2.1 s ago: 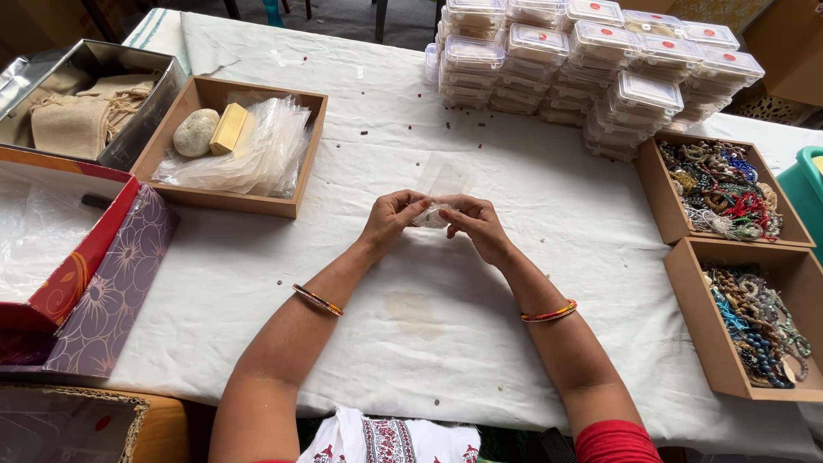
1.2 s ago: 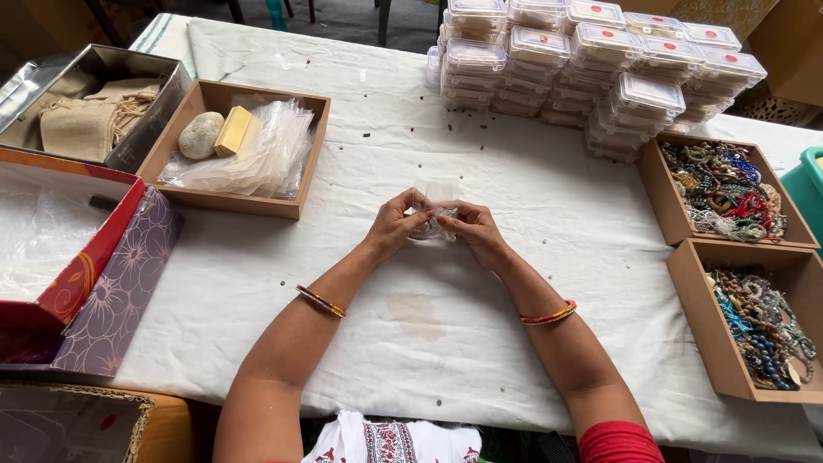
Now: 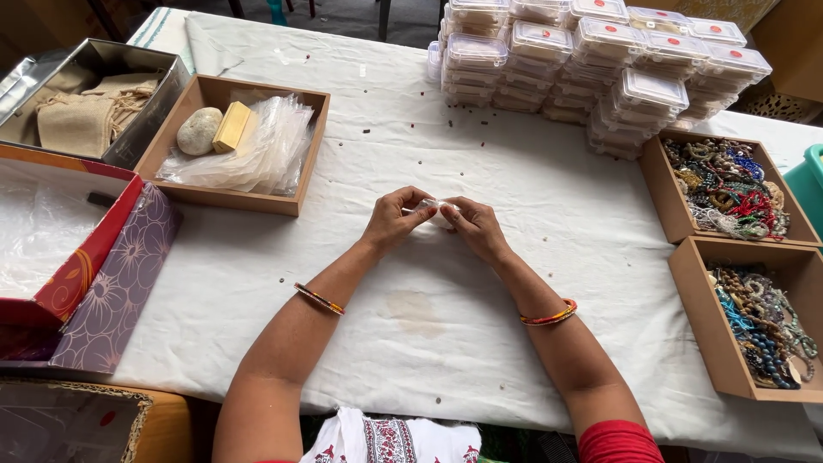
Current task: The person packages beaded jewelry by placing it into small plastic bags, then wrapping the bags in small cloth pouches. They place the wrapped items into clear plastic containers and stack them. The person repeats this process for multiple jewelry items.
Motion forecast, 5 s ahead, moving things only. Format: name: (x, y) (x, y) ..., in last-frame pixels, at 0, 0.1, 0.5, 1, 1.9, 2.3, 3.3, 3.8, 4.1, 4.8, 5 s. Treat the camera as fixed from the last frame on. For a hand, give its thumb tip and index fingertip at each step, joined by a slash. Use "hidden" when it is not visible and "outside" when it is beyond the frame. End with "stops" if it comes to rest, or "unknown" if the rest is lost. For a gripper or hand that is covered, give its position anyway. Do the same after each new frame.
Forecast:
small clear plastic bag with jewelry: (435, 206) (432, 206) (425, 212) (438, 209) (435, 225) (433, 225) (454, 202) (484, 183) (457, 198) (426, 222) (435, 234)
beige cloth drawstring pouch: (75, 126) (75, 126) (75, 126) (75, 126) (75, 126) (56, 121) (360, 59) (417, 193) (413, 189) stops
left hand: (435, 210)/(433, 203) (435, 211)/(434, 206) (430, 210)/(430, 206) (332, 149)/(310, 128) (75, 107)/(54, 106) (135, 142)/(130, 143) (329, 72)/(336, 70) (434, 225)/(426, 223) (420, 214)/(418, 210) (406, 218)/(422, 188) (413, 222)/(429, 196)
right hand: (444, 208)/(438, 207) (441, 212)/(437, 189) (433, 216)/(427, 192) (445, 215)/(439, 203) (447, 232)/(439, 217) (445, 233)/(437, 217) (451, 214)/(450, 194) (488, 191)/(492, 174) (461, 206)/(465, 187) (432, 227)/(443, 201) (437, 221)/(446, 221)

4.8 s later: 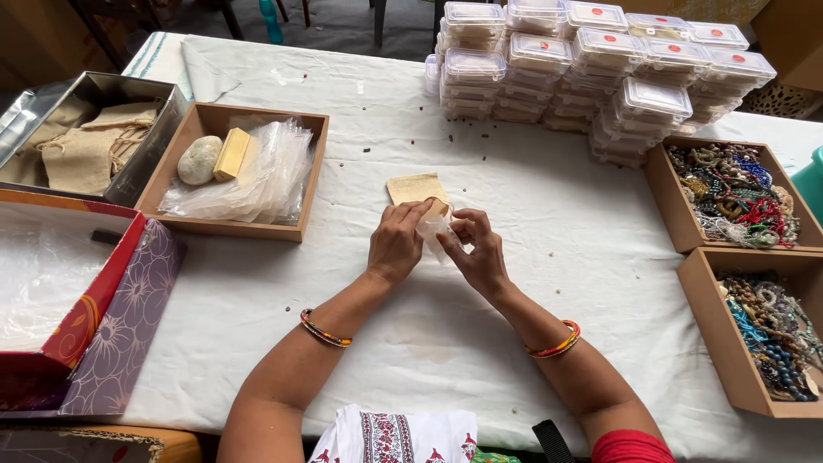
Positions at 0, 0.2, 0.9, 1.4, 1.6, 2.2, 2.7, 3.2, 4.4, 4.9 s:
beige cloth drawstring pouch: (418, 194) (419, 196) (435, 186) (419, 197) (433, 209) (433, 229) (433, 229) (437, 222) (438, 238) (435, 233)
left hand: (412, 228)/(428, 198) (420, 233)/(435, 206) (440, 241)/(462, 223) (429, 218)/(419, 199) (438, 228)/(435, 218) (437, 253)/(429, 216) (436, 261)/(419, 197) (425, 240)/(423, 236) (428, 225)/(428, 218) (432, 225)/(428, 219)
right hand: (439, 237)/(449, 211) (444, 230)/(452, 230) (461, 225)/(477, 202) (453, 231)/(456, 215) (446, 237)/(457, 224) (441, 262)/(438, 228) (439, 264)/(434, 225) (455, 245)/(446, 223) (441, 231)/(449, 217) (447, 222)/(443, 212)

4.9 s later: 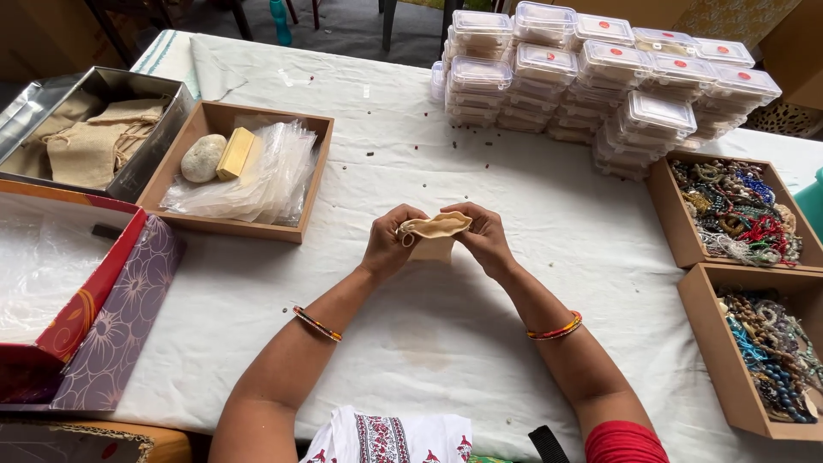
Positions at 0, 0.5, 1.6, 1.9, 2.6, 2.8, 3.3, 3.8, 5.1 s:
left hand: (432, 228)/(428, 222) (429, 247)/(428, 235) (424, 222)/(411, 225) (425, 226)/(403, 211) (426, 231)/(426, 211) (426, 239)/(437, 218) (423, 239)/(442, 227) (420, 238)/(426, 220) (435, 241)/(433, 218)
right hand: (447, 225)/(443, 215) (450, 235)/(445, 229) (441, 231)/(442, 226) (444, 234)/(447, 205) (459, 225)/(451, 215) (459, 219)/(453, 212) (456, 223)/(452, 216) (441, 234)/(452, 197) (452, 225)/(447, 208)

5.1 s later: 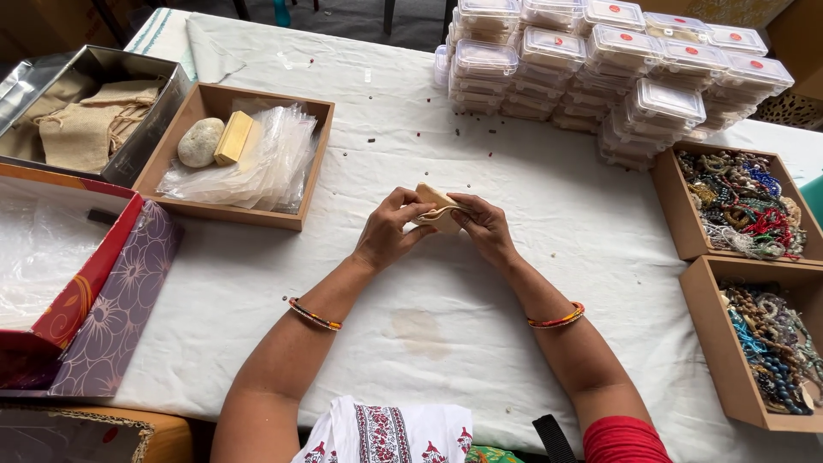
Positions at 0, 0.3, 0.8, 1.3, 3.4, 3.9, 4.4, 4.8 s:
beige cloth drawstring pouch: (437, 211) (436, 212) (433, 226) (434, 223) (439, 226) (436, 224) (442, 212) (493, 185)
left hand: (437, 230)/(435, 207) (429, 220)/(424, 212) (421, 209)/(429, 200) (431, 215)/(429, 220) unknown
right hand: (454, 213)/(450, 196) (451, 217)/(445, 199) (454, 210)/(441, 202) (451, 215)/(441, 204) (450, 213)/(445, 212) (448, 212)/(443, 210) (455, 208)/(451, 202) (512, 183)/(517, 183)

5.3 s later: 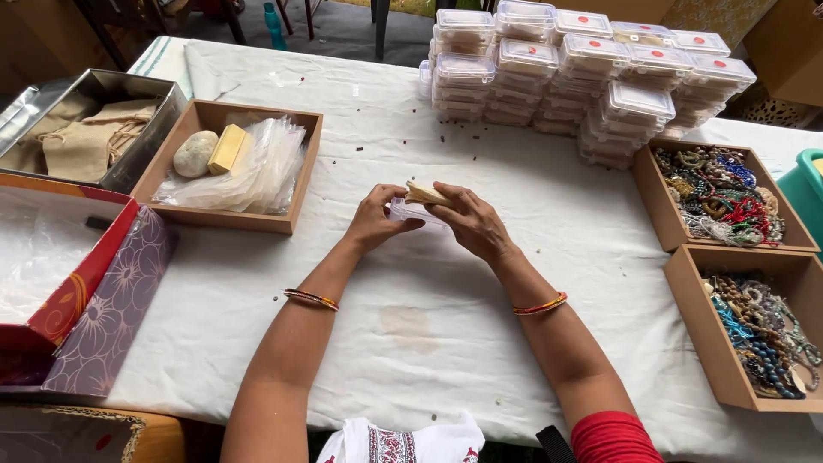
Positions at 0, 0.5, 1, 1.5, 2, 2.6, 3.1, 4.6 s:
beige cloth drawstring pouch: (428, 194) (477, 166) (420, 216) (421, 220) (425, 215) (424, 215) (426, 216) hidden
clear plastic lidded container: (414, 212) (433, 215) (427, 211) (429, 215) (427, 216) (428, 216) (424, 216) (429, 212)
left hand: (424, 226)/(410, 195) (429, 244)/(417, 191) (427, 253)/(416, 178) (416, 238)/(418, 216) (411, 231)/(415, 225) (409, 217)/(411, 218) (414, 228)/(402, 204) (420, 220)/(417, 196)
right hand: (441, 211)/(431, 205) (472, 187)/(474, 183) (437, 223)/(430, 211) (439, 237)/(430, 226) (436, 235)/(435, 229) (433, 236)/(437, 228) (428, 234)/(440, 211) (433, 222)/(436, 200)

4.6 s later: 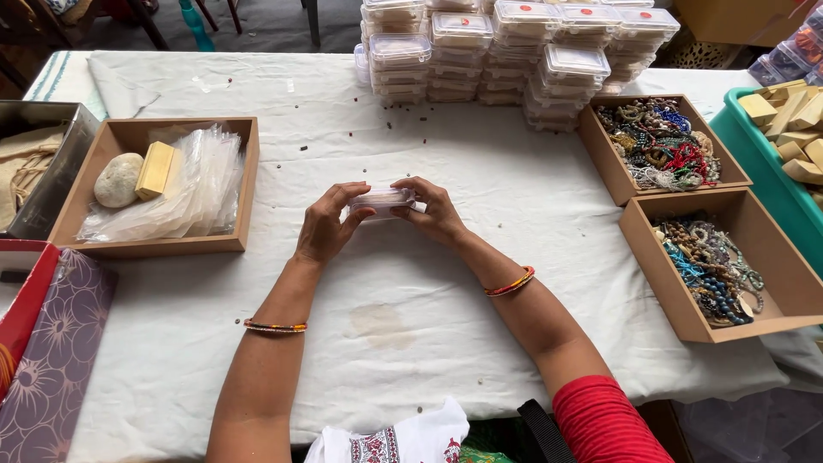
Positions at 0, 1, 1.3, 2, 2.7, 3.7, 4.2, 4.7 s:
clear plastic lidded container: (383, 203) (419, 103) (457, 1) (459, 9) outside stops
pale gray bead strand: hidden hidden hidden hidden hidden (761, 208) (655, 105) (387, 185)
left hand: (375, 212)/(369, 188) (381, 219)/(374, 193) (384, 217)/(377, 193) (382, 214)/(375, 199) (385, 212)/(378, 195) (377, 213)/(372, 201) (379, 214)/(373, 198) (375, 195)/(367, 186)
right hand: (391, 212)/(390, 190) (438, 109)/(437, 92) (465, 10)/outside (476, 20)/(475, 10) (572, 47)/(575, 42) (794, 167)/(806, 163) (690, 26)/(689, 20) (407, 171)/(407, 164)

